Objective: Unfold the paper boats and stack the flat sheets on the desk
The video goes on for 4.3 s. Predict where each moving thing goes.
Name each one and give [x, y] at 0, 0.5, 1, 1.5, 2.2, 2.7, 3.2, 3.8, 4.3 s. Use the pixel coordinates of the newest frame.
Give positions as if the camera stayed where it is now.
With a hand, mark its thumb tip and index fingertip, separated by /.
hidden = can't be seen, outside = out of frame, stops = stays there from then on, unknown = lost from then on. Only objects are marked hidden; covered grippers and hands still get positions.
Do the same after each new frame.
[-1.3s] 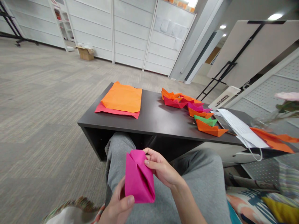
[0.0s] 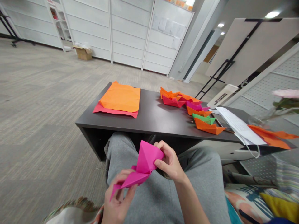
magenta origami paper: [142, 166] [143, 169] [141, 162] [143, 157] [144, 155] [143, 155] [142, 154] [135, 157] [135, 154]
left hand: [135, 182]/[133, 178] [138, 187]/[138, 186] [136, 185]/[133, 183] [136, 181]/[129, 192] [136, 180]/[130, 192] [135, 179]/[135, 178] [132, 180]/[129, 171] [139, 178]/[136, 183] [126, 175]/[124, 170]
right hand: [155, 160]/[158, 156] [156, 159]/[160, 157] [156, 153]/[160, 154] [156, 150]/[161, 152] [158, 146]/[161, 148] [164, 140]/[166, 140] [167, 138]/[169, 140] [162, 146]/[154, 140] [158, 152]/[155, 150]

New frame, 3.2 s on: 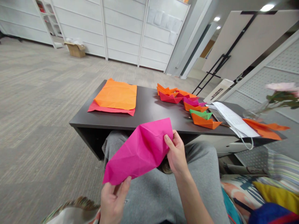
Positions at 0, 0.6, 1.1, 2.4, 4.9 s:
magenta origami paper: [140, 151] [133, 155] [133, 152] [140, 144] [116, 96]
left hand: [130, 178]/[127, 169] [137, 175]/[134, 180] [124, 173]/[122, 169] [117, 167]/[112, 163] unknown
right hand: [165, 134]/[167, 136] [159, 142]/[152, 137] [155, 149]/[153, 147] [184, 156]/[177, 142] [114, 99]/[119, 94]

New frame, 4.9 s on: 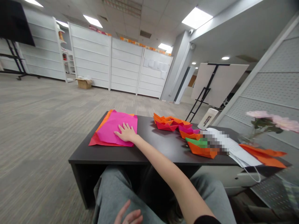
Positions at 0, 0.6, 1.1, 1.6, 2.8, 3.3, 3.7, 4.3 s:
red origami paper: [166, 127] [166, 127] [130, 219] [129, 215] [131, 214] [130, 217] [130, 216] [127, 214]
right hand: [114, 131]/[119, 125] [163, 128]/[165, 125] [136, 207]/[132, 195] outside/[128, 199] [135, 220]/[124, 196] [133, 223]/[125, 196] [132, 216]/[127, 190] [133, 215]/[132, 197]

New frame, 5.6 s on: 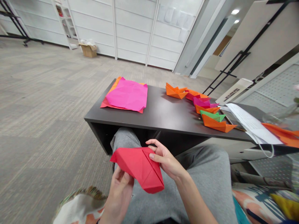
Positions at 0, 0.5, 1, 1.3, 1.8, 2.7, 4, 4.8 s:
red origami paper: [140, 168] [138, 165] [140, 162] [142, 166] [144, 165] [151, 158] [148, 170] [148, 156]
left hand: [127, 170]/[127, 161] [125, 161]/[124, 161] [144, 180]/[143, 167] [147, 186]/[147, 167] [138, 174]/[142, 165] [125, 162]/[119, 170] [143, 174]/[140, 178] [129, 166]/[126, 166]
right hand: [149, 155]/[148, 144] [143, 174]/[143, 142] [148, 150]/[150, 140] [146, 152]/[149, 141] [144, 152]/[149, 142] [156, 147]/[165, 134] [151, 170]/[151, 144] [182, 152]/[182, 127]

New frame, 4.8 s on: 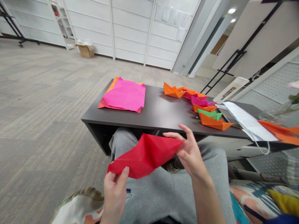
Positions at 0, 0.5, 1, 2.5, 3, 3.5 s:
red origami paper: [145, 156] [142, 149] [128, 156] [151, 160] [131, 161] [140, 164]
left hand: [126, 166]/[123, 166] [119, 160]/[116, 156] [136, 167]/[131, 160] [123, 177]/[122, 167] [137, 180]/[128, 166] [121, 177]/[123, 167]
right hand: [177, 151]/[178, 126] [163, 143]/[160, 136] [157, 176]/[144, 146] [193, 159]/[181, 135] [171, 156]/[159, 141] [171, 158]/[158, 147]

